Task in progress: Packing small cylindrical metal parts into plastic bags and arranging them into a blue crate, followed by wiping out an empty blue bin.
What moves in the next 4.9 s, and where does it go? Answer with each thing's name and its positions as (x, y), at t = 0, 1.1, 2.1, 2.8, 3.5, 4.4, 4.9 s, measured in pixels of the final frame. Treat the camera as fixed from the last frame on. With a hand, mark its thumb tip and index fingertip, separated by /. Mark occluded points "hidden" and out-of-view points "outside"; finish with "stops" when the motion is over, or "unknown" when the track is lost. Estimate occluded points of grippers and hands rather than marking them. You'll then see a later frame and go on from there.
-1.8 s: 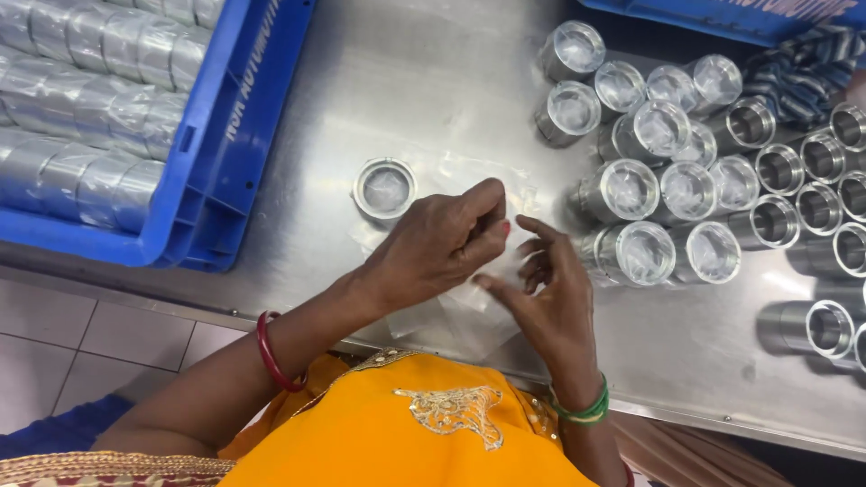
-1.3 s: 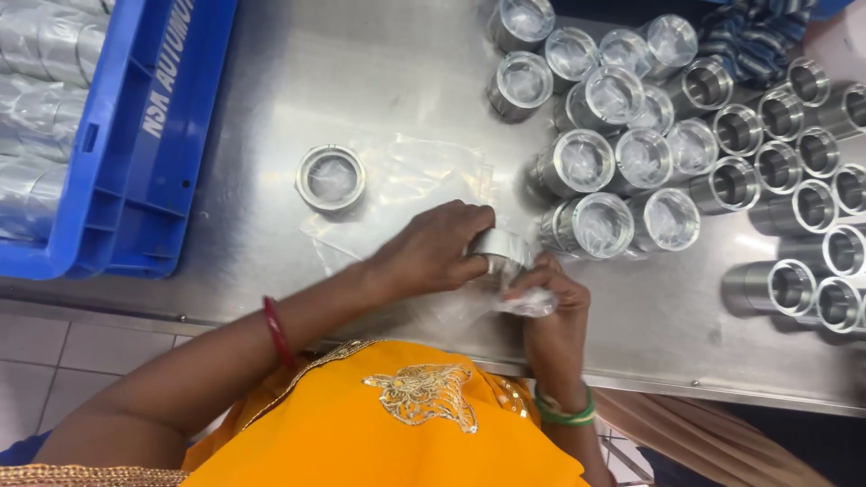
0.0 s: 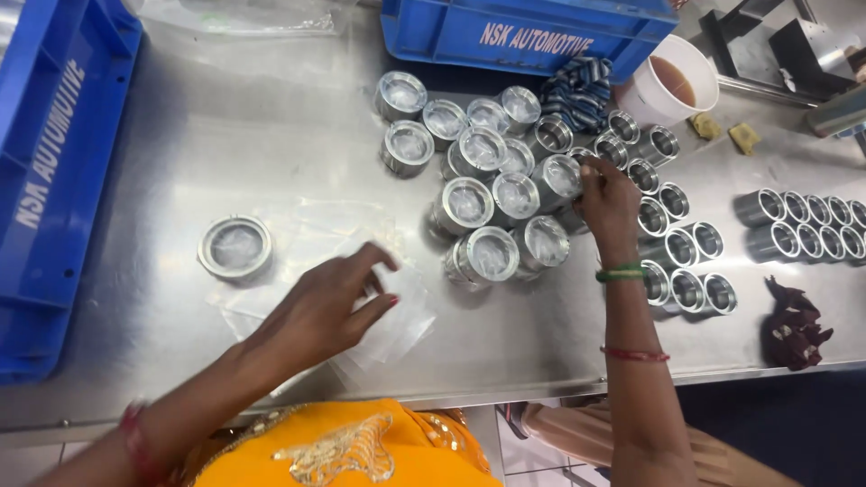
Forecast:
cylindrical metal ring: (559, 179) (554, 196) stops
small clear plastic bag: (559, 179) (554, 196) stops
stack of bagged metal rings: (482, 257) (493, 308) (493, 318) (501, 316) (498, 320) outside outside
left hand: (394, 300)/(387, 267) (470, 359)/(495, 282) (447, 266)/(439, 223) (445, 321)/(460, 251) (467, 354)/(500, 289) outside outside
right hand: (582, 172)/(585, 165) (500, 341)/(479, 266) (466, 350)/(489, 290) (478, 340)/(506, 288) (471, 359)/(505, 286) outside outside

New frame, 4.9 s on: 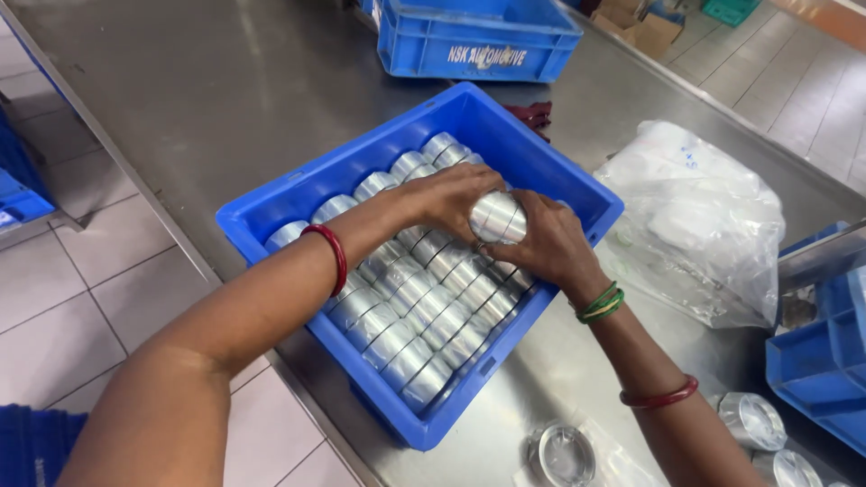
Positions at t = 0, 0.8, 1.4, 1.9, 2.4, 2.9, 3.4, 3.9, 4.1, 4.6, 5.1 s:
stack of bagged metal rings: (498, 219) (633, 244) (678, 376) (684, 391) stops
bagged metal ring: (748, 421) (748, 421) (748, 421) (748, 421) (796, 410) (666, 192) (578, 177) (516, 166) stops
bagged metal ring: hidden hidden hidden hidden hidden hidden (835, 456) (570, 165) (548, 161) (505, 153) (510, 154)
left hand: (475, 249)/(517, 182) (586, 264)/(645, 204) (631, 391)/(689, 348) (697, 400)/(716, 323) (764, 392)/(804, 394) (654, 185)/(668, 184) (538, 198)/(536, 196) (490, 130)/(489, 117) (488, 117)/(488, 109) (479, 174)/(500, 146) (488, 189)/(514, 164)
right hand: (488, 242)/(513, 184) (604, 283)/(671, 223) (648, 410)/(709, 362) (773, 448)/(815, 404) (790, 428)/(851, 409) outside/(810, 448) (832, 455)/(805, 427) (558, 173)/(572, 139) (493, 144)/(487, 107) (518, 166)/(523, 162) (545, 190)/(543, 174)

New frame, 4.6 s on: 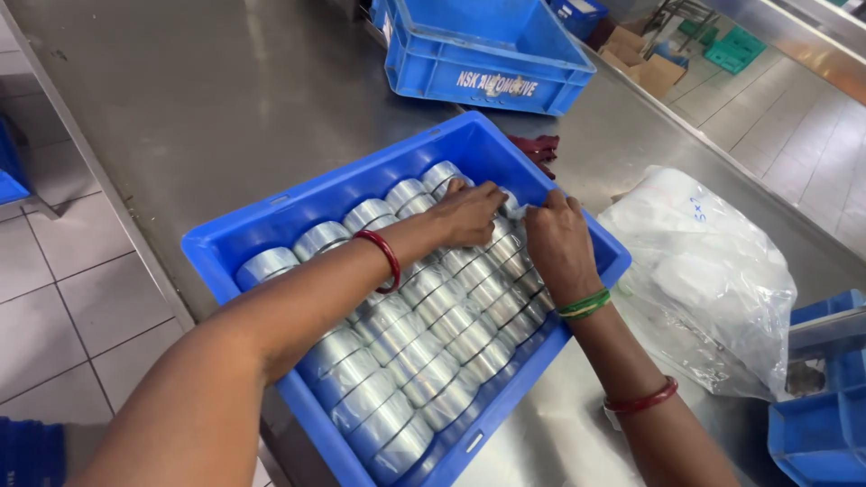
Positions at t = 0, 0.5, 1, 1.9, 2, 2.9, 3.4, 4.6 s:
bagged metal ring: hidden hidden outside (754, 445) (672, 348) (460, 152) (448, 153) hidden
dark blue crate of metal rings: (406, 304) (406, 304) (406, 304) (406, 304) (406, 304) (425, 297) (431, 300) (234, 113)
left hand: (482, 225)/(504, 196) (492, 242)/(518, 216) (477, 215)/(499, 198) (705, 399)/(746, 367) (633, 334)/(636, 302) (182, 251)/(220, 233) (167, 285)/(139, 257) (241, 365)/(221, 367)
right hand: (526, 222)/(530, 218) (557, 253)/(555, 236) outside (745, 426)/(701, 353) (643, 367)/(632, 299) (465, 156)/(470, 148) (477, 252)/(474, 215) (270, 123)/(289, 124)

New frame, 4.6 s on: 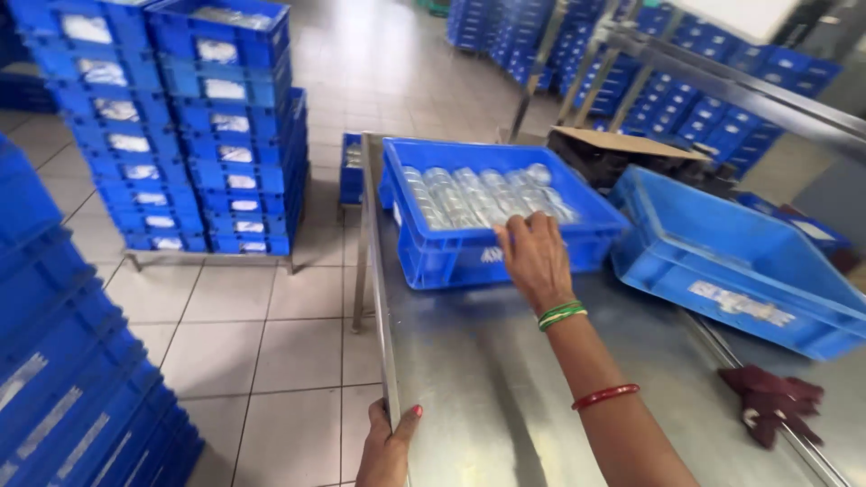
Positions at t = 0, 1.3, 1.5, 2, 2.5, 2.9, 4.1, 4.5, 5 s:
dark blue crate of metal rings: (494, 214) (684, 395) stops
empty light blue bin: (744, 260) (683, 277) (657, 338) (655, 453) outside outside outside outside outside
maroon cloth rag: (774, 402) (774, 402) (774, 402) (774, 402) hidden hidden hidden (544, 352) (699, 354)
left hand: (412, 403)/(393, 399) (407, 339)/(379, 334) (436, 353)/(413, 325) (519, 416)/(486, 362) outside/(486, 435) outside/(425, 420) outside/(416, 427) outside outside
right hand: (510, 225)/(522, 229) (593, 340)/(616, 333) (581, 421)/(605, 418) outside outside outside unknown

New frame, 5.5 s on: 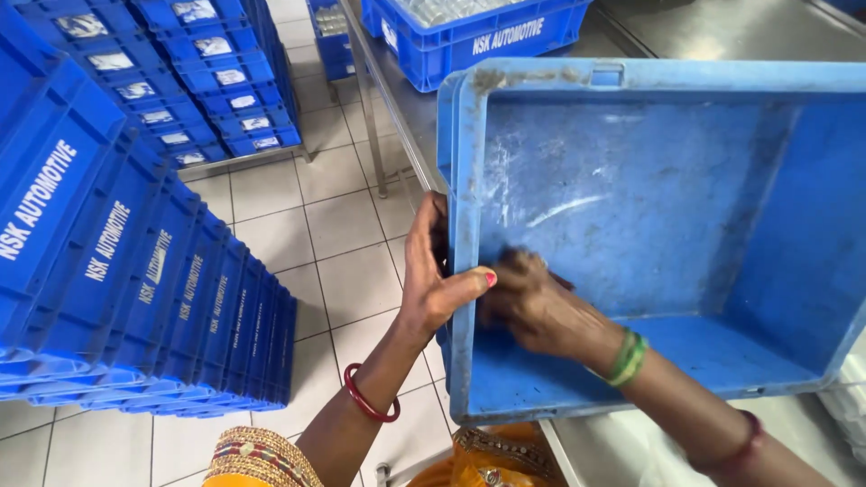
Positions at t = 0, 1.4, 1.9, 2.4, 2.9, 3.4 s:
empty light blue bin: (656, 237) (612, 216) (628, 241) (673, 241) (687, 186) (691, 199)
maroon cloth rag: (511, 277) (694, 367) (705, 406) (666, 367) (652, 283) (569, 291)
left hand: (487, 277)/(464, 225) (509, 314)/(469, 247) (535, 287)/(501, 237) (559, 270)/(532, 234) (569, 288)/(548, 234) (545, 308)/(536, 242)
right hand: (513, 314)/(486, 298) (678, 357)/(646, 330) (738, 415)/(694, 344) (687, 382)/(676, 348) (670, 288)/(664, 281) (563, 290)/(563, 267)

